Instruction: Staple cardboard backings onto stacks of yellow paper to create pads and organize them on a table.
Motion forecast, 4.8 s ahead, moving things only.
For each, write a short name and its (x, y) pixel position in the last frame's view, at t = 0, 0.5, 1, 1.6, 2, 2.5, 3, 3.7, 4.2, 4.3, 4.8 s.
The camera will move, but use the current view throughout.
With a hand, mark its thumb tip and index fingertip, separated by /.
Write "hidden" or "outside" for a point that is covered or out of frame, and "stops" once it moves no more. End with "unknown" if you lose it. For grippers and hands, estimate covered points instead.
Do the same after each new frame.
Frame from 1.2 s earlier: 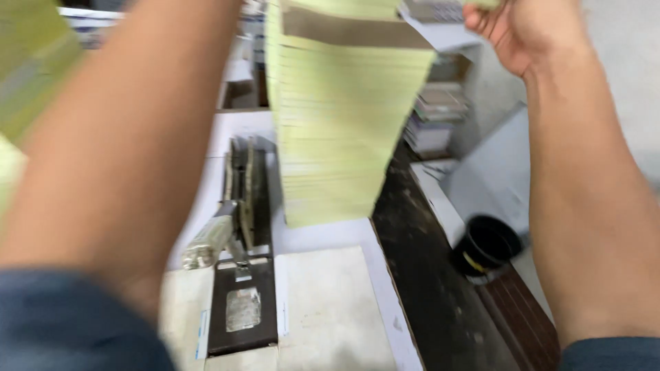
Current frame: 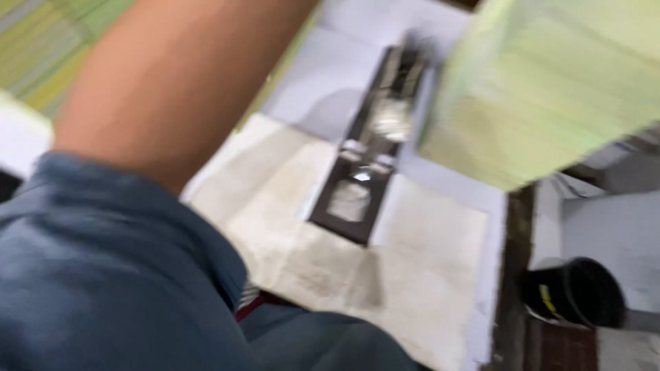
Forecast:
cardboard-backed yellow paper pad: hidden (206, 91) (189, 80) (191, 84) (185, 76) (186, 79) (185, 75) (194, 73) (303, 172) (338, 181) (359, 198)

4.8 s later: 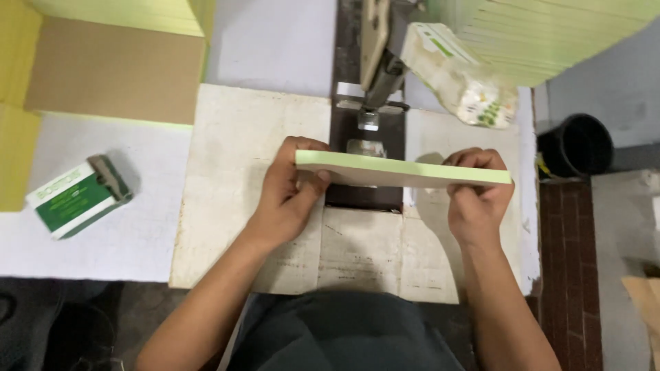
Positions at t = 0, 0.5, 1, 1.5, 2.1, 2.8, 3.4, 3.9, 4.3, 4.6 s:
cardboard-backed yellow paper pad: (402, 170) (405, 183) (406, 180) (407, 184) (386, 199) (368, 172) (367, 163) (361, 157) (360, 157) (361, 164)
left hand: (323, 171)/(324, 154) (313, 181)/(292, 138) (310, 184)/(298, 146) (303, 184)/(299, 168) (340, 142)/(337, 142) (366, 140)/(367, 116) (365, 135)/(368, 106) (366, 142)/(368, 110) (368, 142)/(370, 113) (366, 150)/(370, 120)
right hand: (457, 186)/(464, 172) (457, 194)/(486, 163) (461, 193)/(477, 170) (465, 197)/(472, 185) (432, 257)/(432, 254) (377, 249)/(374, 250) (376, 243)/(374, 244) (386, 248)/(370, 237) (423, 227)/(426, 217) (404, 165)/(402, 145)

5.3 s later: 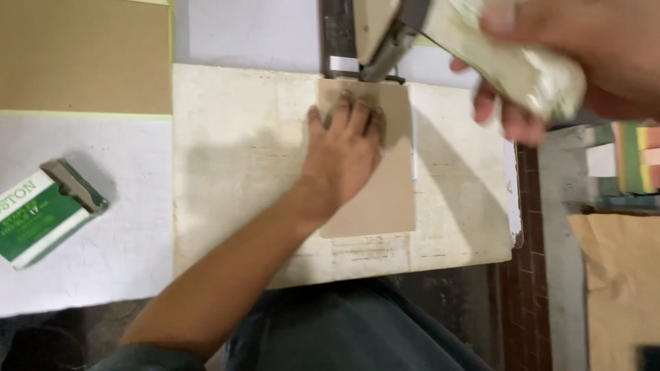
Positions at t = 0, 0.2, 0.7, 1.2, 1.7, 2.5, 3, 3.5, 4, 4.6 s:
cardboard-backed yellow paper pad: (367, 159) (368, 149) (379, 130) (366, 149) (405, 149) (412, 142) (414, 148) (406, 143) (394, 144) (395, 152)
heavy-duty stapler lever with wrapped handle: (500, 52) (458, 86) (414, 53) (515, 41) (515, 41) (515, 41) (515, 41) (452, 83) (366, 82) (525, 55)
left hand: (373, 142)/(375, 109) (374, 137)/(374, 100) (387, 133)/(384, 83) (349, 127)/(348, 99) (357, 126)/(353, 135) (368, 131)/(373, 106) (366, 132)/(374, 110) (372, 136)/(371, 117) (375, 134)/(368, 116) (368, 159)/(381, 132)
right hand: (491, 37)/(470, 68) (443, 120)/(442, 112) (388, 115)/(399, 110) (473, 110)/(456, 126) (444, 133)/(447, 128) (453, 124)/(462, 115) (503, 116)/(510, 100) (465, 128)/(470, 115) (375, 115)/(384, 111) (447, 138)/(455, 113)

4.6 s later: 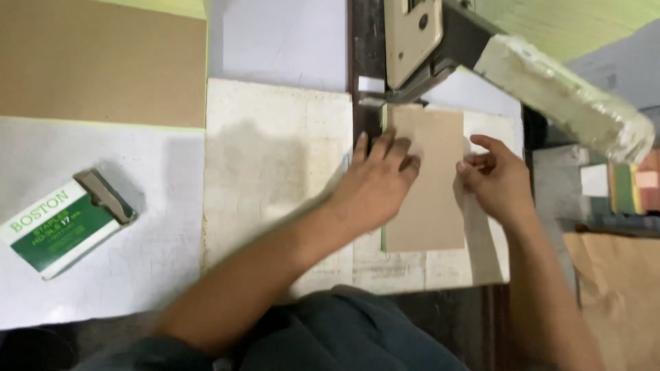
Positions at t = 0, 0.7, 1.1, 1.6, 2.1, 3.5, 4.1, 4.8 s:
cardboard-backed yellow paper pad: (423, 178) (376, 173) (374, 176) (374, 175) (380, 171) outside outside hidden
heavy-duty stapler lever with wrapped handle: (555, 93) (555, 93) (555, 93) (571, 85) (482, 98) (473, 22) stops
left hand: (396, 184)/(409, 159) (387, 164)/(391, 132) (401, 167)/(406, 121) (399, 163)/(400, 116) (406, 151)/(403, 112) unknown
right hand: (464, 165)/(470, 142) (417, 158)/(420, 138) (432, 159)/(431, 137) (580, 86)/(579, 102) (475, 130)/(492, 132) outside outside unknown

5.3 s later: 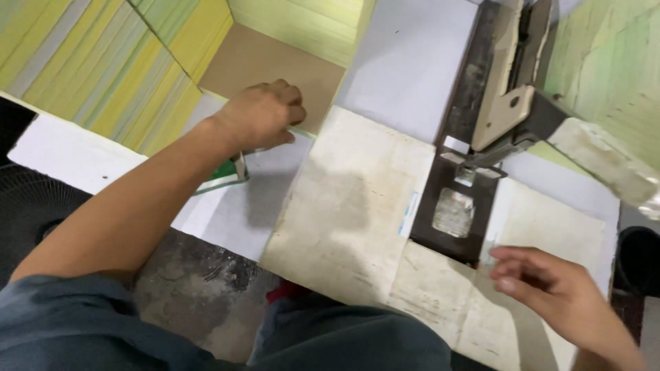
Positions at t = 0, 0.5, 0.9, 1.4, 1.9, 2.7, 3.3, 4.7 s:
cardboard-backed yellow paper pad: (273, 74) (283, 82) (282, 77) (278, 76) (270, 74) (317, 105) (499, 259) (490, 259)
left hand: (289, 141)/(294, 123) (294, 128)/(297, 119) (289, 122)/(293, 112) (279, 92)/(285, 84) (273, 90)/(276, 87) (236, 53)/(210, 10) (452, 228)/(456, 216) (412, 225)/(416, 203)
right hand: (501, 277)/(497, 256) (374, 217)/(375, 205) (381, 209)/(379, 200) (305, 98)/(319, 94) (287, 93)/(314, 85) (350, 117)/(362, 87) (556, 301)/(570, 287) (557, 296)/(570, 288)

